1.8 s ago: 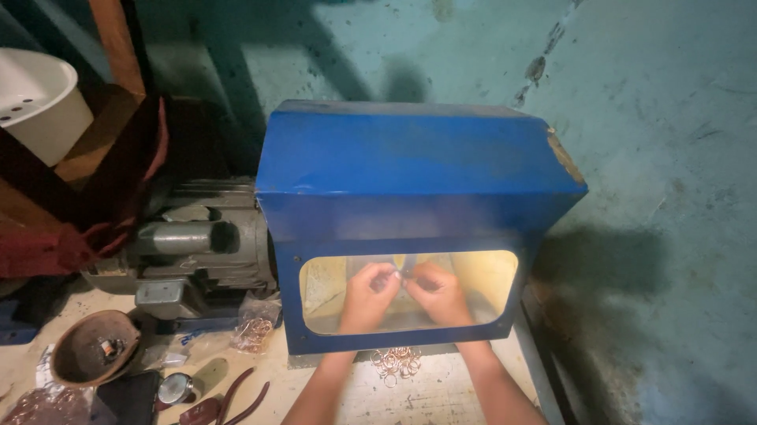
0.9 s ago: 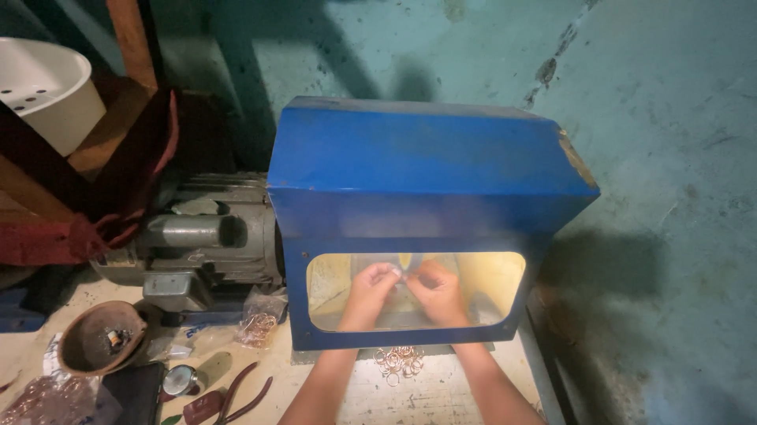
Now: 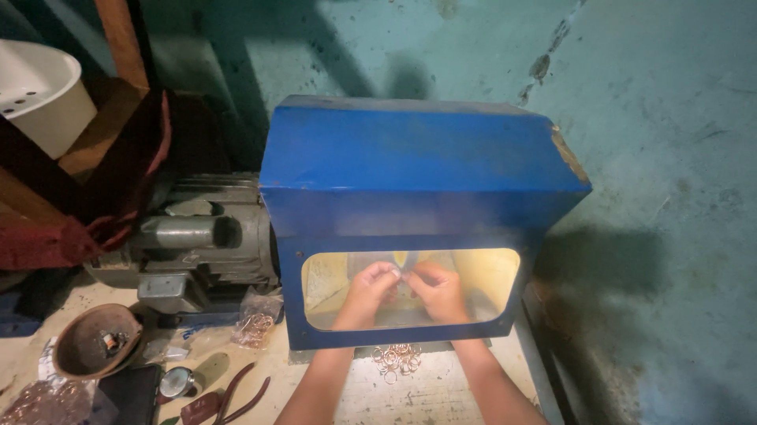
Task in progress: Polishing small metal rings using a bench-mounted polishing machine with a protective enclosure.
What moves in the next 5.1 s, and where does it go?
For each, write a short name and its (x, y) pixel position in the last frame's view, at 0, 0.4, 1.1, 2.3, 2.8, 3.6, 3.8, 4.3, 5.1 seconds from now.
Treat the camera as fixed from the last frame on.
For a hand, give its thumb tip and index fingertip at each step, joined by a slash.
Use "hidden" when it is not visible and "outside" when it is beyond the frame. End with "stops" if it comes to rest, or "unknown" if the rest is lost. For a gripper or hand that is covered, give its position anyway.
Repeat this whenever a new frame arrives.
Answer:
left hand: (399, 273)/(399, 272) (401, 275)/(399, 269) (395, 275)/(394, 269) (350, 256)/(361, 261) (352, 256)/(361, 259) (361, 257)/(360, 254) (361, 257)/(359, 253) (365, 260)/(367, 257) (390, 272)/(388, 267)
right hand: (402, 274)/(405, 281) (405, 278)/(410, 281) (399, 279)/(406, 283) (363, 346)/(369, 352) (385, 355)/(392, 356) (396, 365)/(392, 347) (400, 370)/(390, 343) (391, 351)/(399, 348) (394, 282)/(396, 277)

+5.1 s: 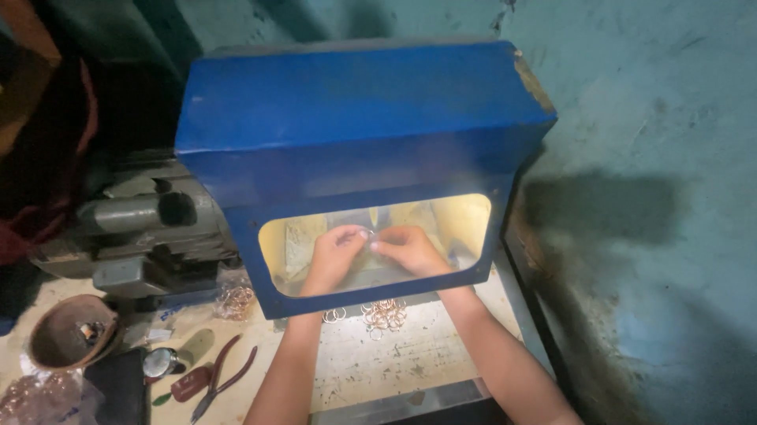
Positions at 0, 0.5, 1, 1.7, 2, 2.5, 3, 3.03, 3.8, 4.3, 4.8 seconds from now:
right hand: (371, 242)/(374, 236) (375, 237)/(378, 236) (383, 237)/(384, 241) (381, 230)/(385, 237) (377, 235)/(380, 239) (375, 234)/(381, 240) (379, 231)/(383, 236) stops

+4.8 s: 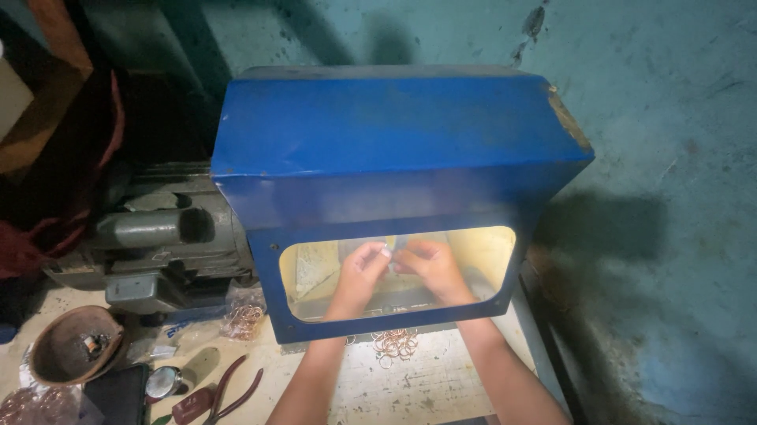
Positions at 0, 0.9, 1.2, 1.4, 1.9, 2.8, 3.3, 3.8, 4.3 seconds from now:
left hand: (387, 251)/(392, 251) (387, 254)/(389, 254) (387, 252)/(389, 249) (380, 247)/(379, 247) (386, 252)/(377, 243) (385, 245)/(389, 240) (383, 246)/(388, 247) (381, 246)/(388, 246) (384, 253)/(388, 253)

